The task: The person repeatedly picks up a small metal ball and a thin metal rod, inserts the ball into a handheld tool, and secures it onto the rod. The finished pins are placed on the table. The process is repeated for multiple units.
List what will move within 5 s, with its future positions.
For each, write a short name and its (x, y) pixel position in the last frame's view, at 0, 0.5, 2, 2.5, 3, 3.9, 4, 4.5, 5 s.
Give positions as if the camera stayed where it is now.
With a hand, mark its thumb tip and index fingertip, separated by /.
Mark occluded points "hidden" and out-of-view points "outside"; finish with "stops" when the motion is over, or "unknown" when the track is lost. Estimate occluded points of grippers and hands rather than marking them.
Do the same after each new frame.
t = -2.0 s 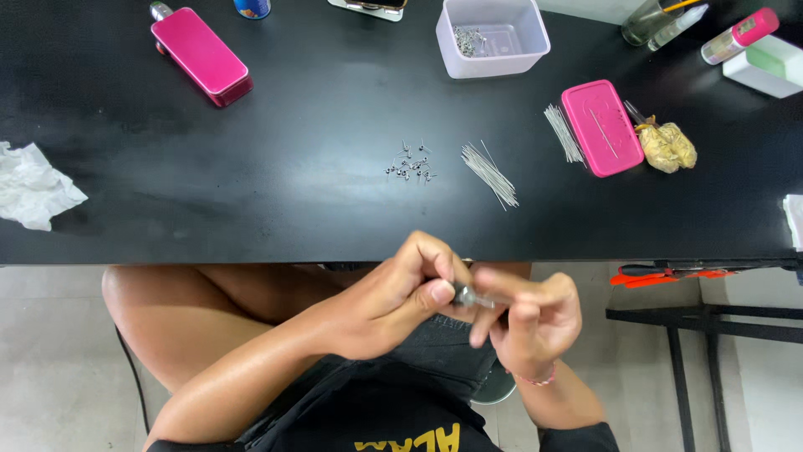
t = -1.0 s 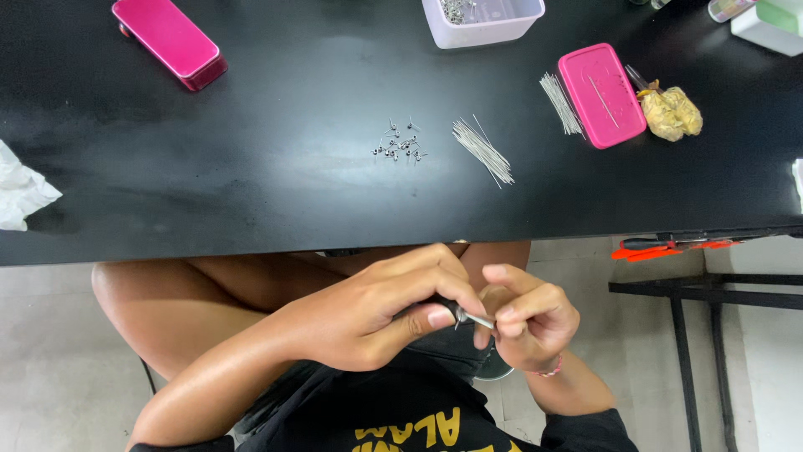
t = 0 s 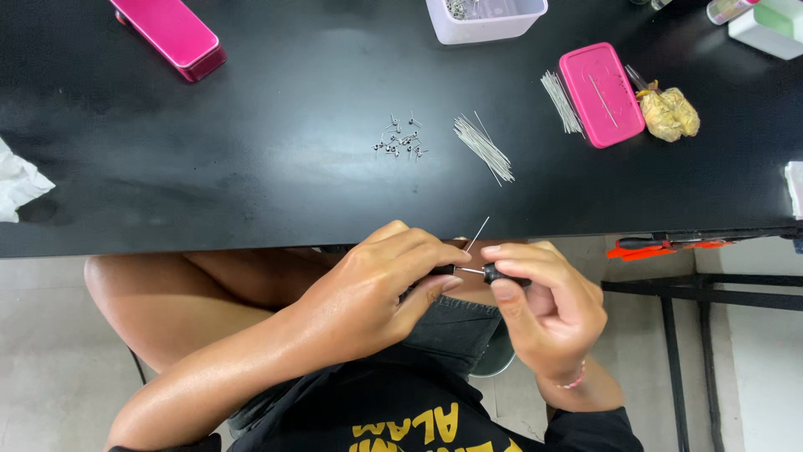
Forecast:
black rounded winding cap: (504, 274) (482, 280) (478, 292) (472, 289) (471, 281) (466, 285) (474, 285) (472, 295) (476, 287)
thin metal rod: (477, 235) (458, 322) hidden hidden hidden hidden hidden hidden hidden
left hand: (454, 280)/(471, 263) (446, 279)/(463, 263) (443, 253)/(447, 263) (469, 270)/(448, 274) (437, 260)/(429, 280) (428, 258)/(441, 269) (446, 265)/(451, 260) (466, 268)/(444, 272) (446, 270)/(451, 262)
right hand: (496, 282)/(500, 268) (492, 246)/(504, 298) (497, 270)/(466, 255) (485, 279)/(456, 232) (486, 277)/(499, 244) (465, 294)/(479, 294) (468, 295)/(490, 282) (489, 287)/(463, 255) (481, 301)/(462, 249)

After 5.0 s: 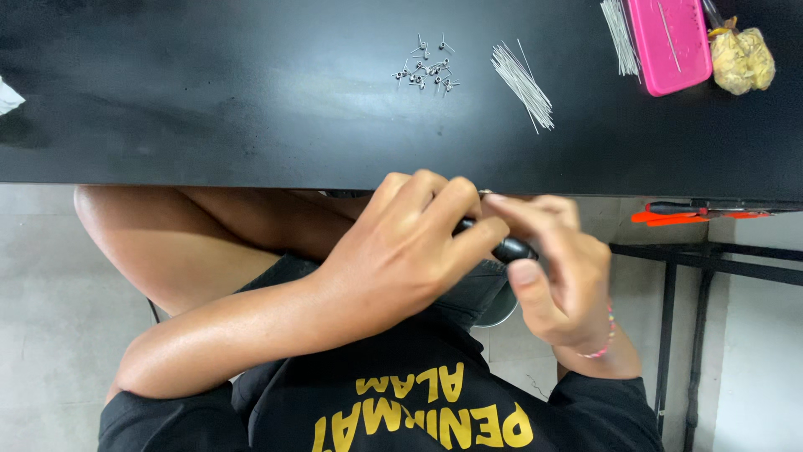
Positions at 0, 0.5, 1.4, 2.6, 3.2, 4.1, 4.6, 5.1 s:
black tool with thin metal shaft: (464, 226) (472, 230) (484, 231) (479, 117) (498, 260) (496, 268) (493, 220) (487, 225)
black rounded winding cap: (512, 250) (511, 256) (518, 240) (559, 208) hidden hidden (560, 222) (534, 231)
thin metal rod: hidden hidden hidden (501, 178) (526, 262) (517, 277) (534, 179) (524, 184)
left hand: (480, 228)/(486, 220) (495, 224)/(495, 218) (465, 240)/(500, 206) (483, 155)/(477, 159) (477, 242)/(476, 240) (495, 273)/(525, 273) (487, 229)/(517, 209) (498, 241)/(515, 218)
right hand: (519, 268)/(497, 204) (539, 231)/(516, 193) (510, 249)/(525, 188) (513, 180)/(521, 190) (563, 277)/(547, 261) (537, 283)/(525, 275) (575, 231)/(560, 208) (522, 245)/(551, 218)

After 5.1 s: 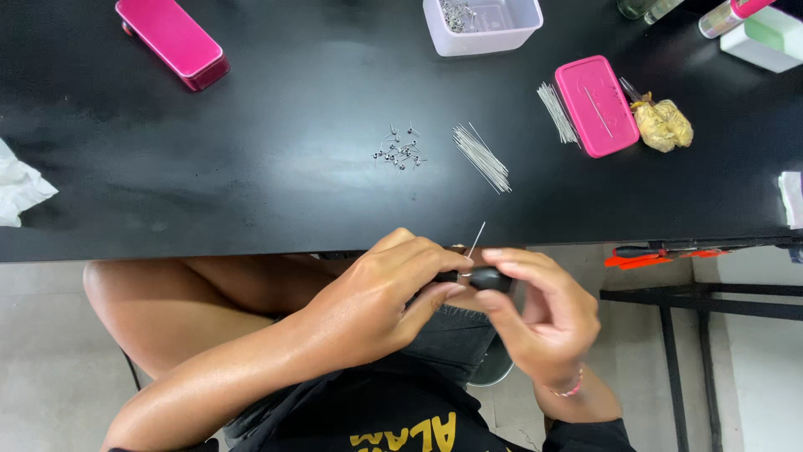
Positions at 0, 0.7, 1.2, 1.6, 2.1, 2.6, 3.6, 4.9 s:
black tool with thin metal shaft: (447, 276) (417, 257) (426, 268) (433, 276) (441, 286) hidden hidden (434, 282)
black rounded winding cap: (491, 279) (479, 287) (471, 285) (477, 299) (473, 304) (471, 299) (470, 296) (473, 303)
thin metal rod: (476, 241) (454, 324) hidden hidden hidden hidden hidden hidden
left hand: (457, 288)/(468, 269) (443, 256)/(459, 253) (453, 273)/(448, 268) (443, 268)/(438, 285) (471, 283)/(452, 287) (429, 270)/(425, 298) (436, 273)/(445, 273) (439, 270)/(434, 291)
right hand: (483, 291)/(503, 267) (498, 291)/(463, 303) (457, 299)/(474, 282) (497, 268)/(477, 244) (482, 305)/(452, 248) (494, 288)/(495, 253) (469, 302)/(486, 278) (495, 287)/(488, 244)

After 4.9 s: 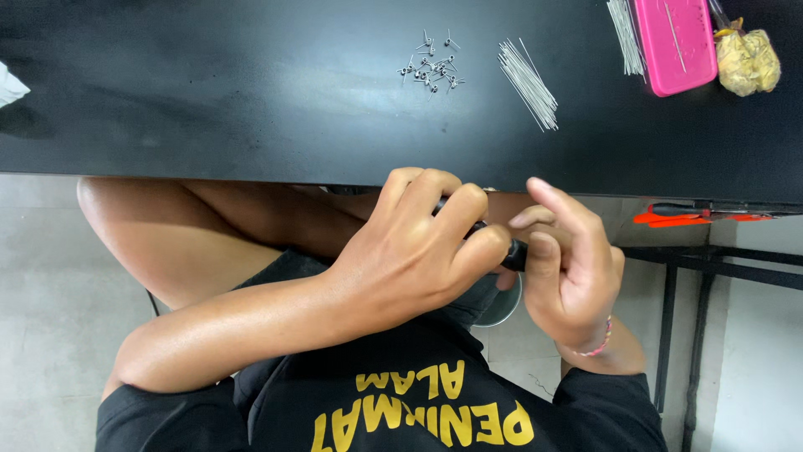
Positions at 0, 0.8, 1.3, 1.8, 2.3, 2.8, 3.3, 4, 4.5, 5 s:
black tool with thin metal shaft: (476, 229) (448, 172) (435, 145) (412, 102) (441, 94) (477, 166) (504, 269) (507, 255) (489, 219) (490, 228)
black rounded winding cap: (513, 255) (510, 254) hidden hidden hidden (574, 230) hidden hidden (559, 227) (530, 234)
thin metal rod: hidden hidden hidden hidden hidden (532, 187) (527, 275) (524, 262) (542, 172) (520, 174)
left hand: (482, 215)/(474, 239) (488, 254)/(509, 217) (438, 162)/(424, 131) (431, 115)/(404, 91) (456, 129)/(456, 90) (470, 174)/(465, 158) (489, 245)/(482, 243) (499, 259)/(534, 257) (499, 232)/(521, 206) (501, 245)/(522, 219)
right hand: (545, 239)/(538, 187) (526, 251)/(512, 188) (534, 121)/(536, 102) (555, 86)/(557, 85) (551, 86)/(556, 106) (551, 200)/(546, 198) (555, 286)/(557, 273) (541, 242)/(527, 278) (559, 230)/(563, 207) (510, 247)/(567, 219)

